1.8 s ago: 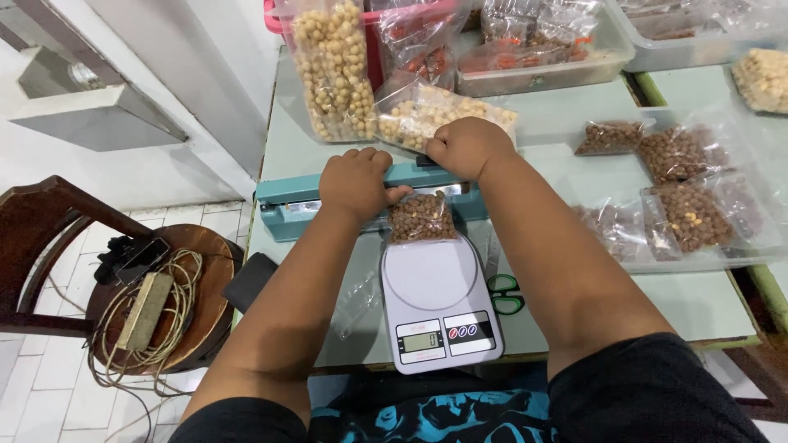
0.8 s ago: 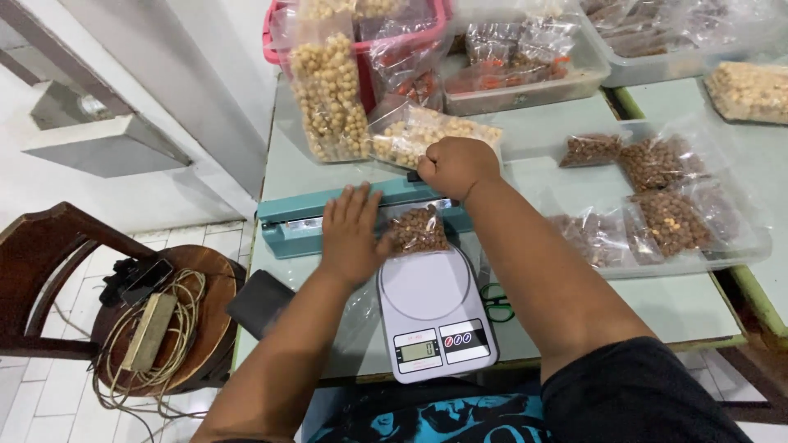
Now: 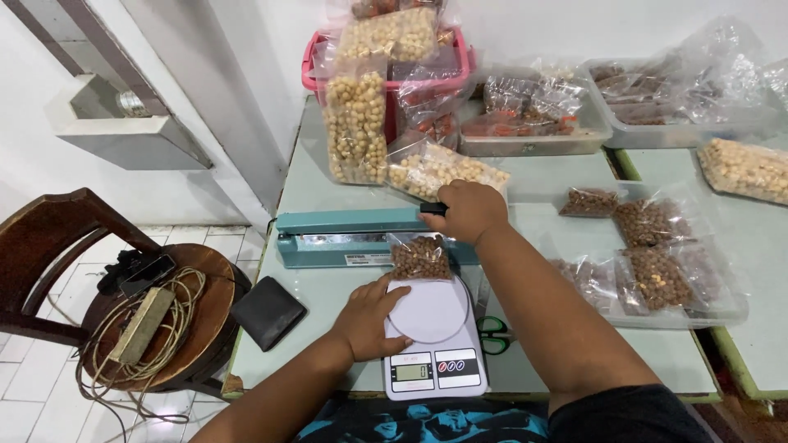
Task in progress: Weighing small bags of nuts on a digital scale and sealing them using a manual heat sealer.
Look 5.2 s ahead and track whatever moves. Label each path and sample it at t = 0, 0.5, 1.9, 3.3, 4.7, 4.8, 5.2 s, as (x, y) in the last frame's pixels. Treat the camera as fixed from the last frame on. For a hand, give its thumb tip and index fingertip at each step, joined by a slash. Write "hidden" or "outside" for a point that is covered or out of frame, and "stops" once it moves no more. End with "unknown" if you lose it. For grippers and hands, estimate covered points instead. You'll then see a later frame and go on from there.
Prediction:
small clear bag of brown nuts: (420, 256) (420, 256) (420, 256) (419, 256) (442, 308) stops
teal heat sealer with hinged arm: (373, 229) (375, 230) (383, 210) stops
left hand: (411, 344)/(407, 290) (411, 340)/(408, 288) (412, 340)/(407, 288) (412, 345)/(408, 291) (434, 295)/(432, 292) (433, 295)/(426, 294) (435, 300)/(423, 297)
right hand: (424, 216)/(445, 208) (427, 218)/(446, 210) (498, 172)/(496, 146) (448, 223)/(442, 227) (442, 295)/(449, 301) (445, 289)/(451, 298) (448, 284)/(449, 294)

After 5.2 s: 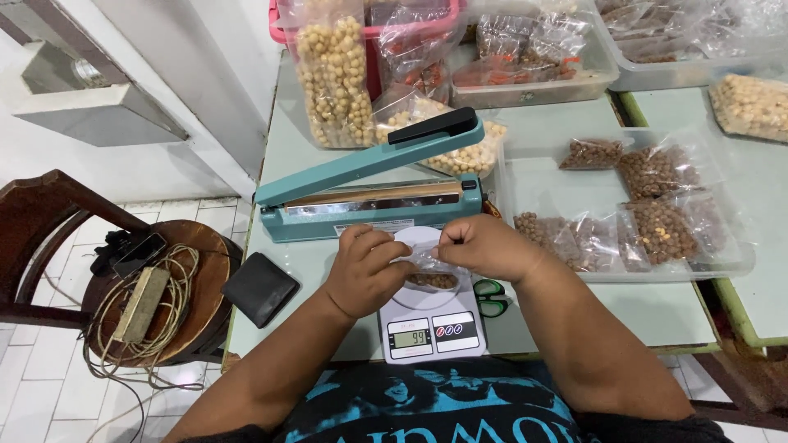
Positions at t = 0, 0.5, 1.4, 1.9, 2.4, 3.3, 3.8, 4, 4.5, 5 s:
small clear bag of brown nuts: (430, 273) (420, 277) (425, 270) (543, 224) (538, 229) (540, 232) (531, 230) stops
left hand: (422, 269)/(410, 266) (411, 266)/(406, 236) (397, 261)/(373, 243) (351, 287)/(348, 287) (327, 322)/(327, 323) (335, 323)/(333, 327) (338, 320)/(333, 326) (337, 321)/(335, 326) (344, 341)/(342, 321) (337, 332)/(335, 323)
right hand: (435, 251)/(437, 261) (426, 299)/(428, 276) (467, 260)/(456, 259) (585, 193)/(586, 196) (566, 233)/(564, 228) (572, 236)/(577, 259) (532, 252)/(542, 264) (525, 246)/(543, 258) (563, 224)/(577, 200) (591, 221)/(607, 208)

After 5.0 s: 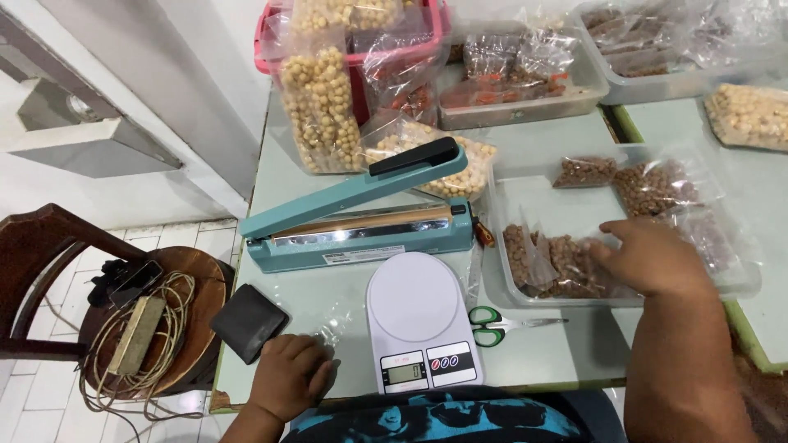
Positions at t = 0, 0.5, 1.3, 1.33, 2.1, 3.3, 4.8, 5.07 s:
tall clear bag of pale round nuts: (319, 106) (319, 106) (319, 106) (319, 106) (297, 85) (425, 326) (401, 347) (403, 355)
left hand: (330, 364)/(327, 354) (324, 364)/(319, 348) (301, 119)/(285, 80) (298, 109)/(286, 72) (260, 17)/(252, 28) (401, 401)/(327, 332) (399, 409)/(395, 315) (395, 413)/(398, 334)
right hand: (587, 244)/(604, 228) (466, 314)/(464, 308) (453, 307)/(451, 287) (453, 305)/(451, 285) (454, 298)/(451, 285) (448, 381)/(443, 309) (417, 393)/(434, 384) (392, 370)/(410, 363)

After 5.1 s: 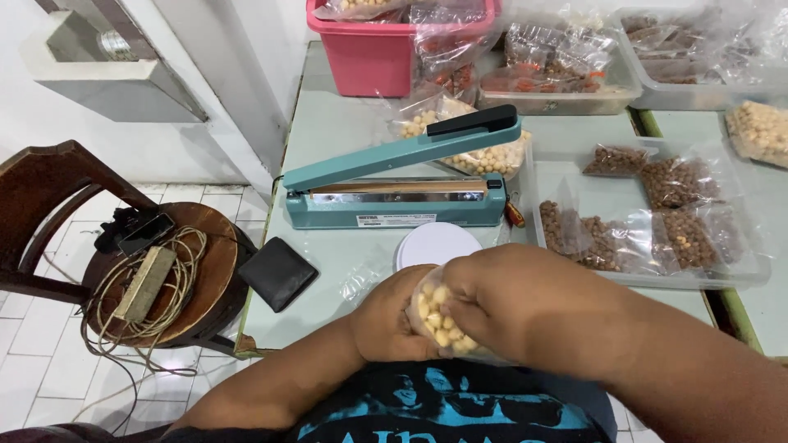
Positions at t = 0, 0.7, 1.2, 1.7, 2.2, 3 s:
tall clear bag of pale round nuts: (441, 313) (435, 311) (438, 306) (449, 312) (457, 312) (459, 330)
left hand: (447, 354)/(451, 285) (445, 357)/(453, 276) (448, 348)/(448, 260) (442, 350)/(445, 263) (447, 345)/(450, 268) (438, 347)/(453, 283)
right hand: (453, 311)/(467, 309) (450, 337)/(460, 310) (464, 332)/(467, 323) (480, 331)/(467, 306) (481, 387)/(514, 344) (526, 387)/(486, 359)

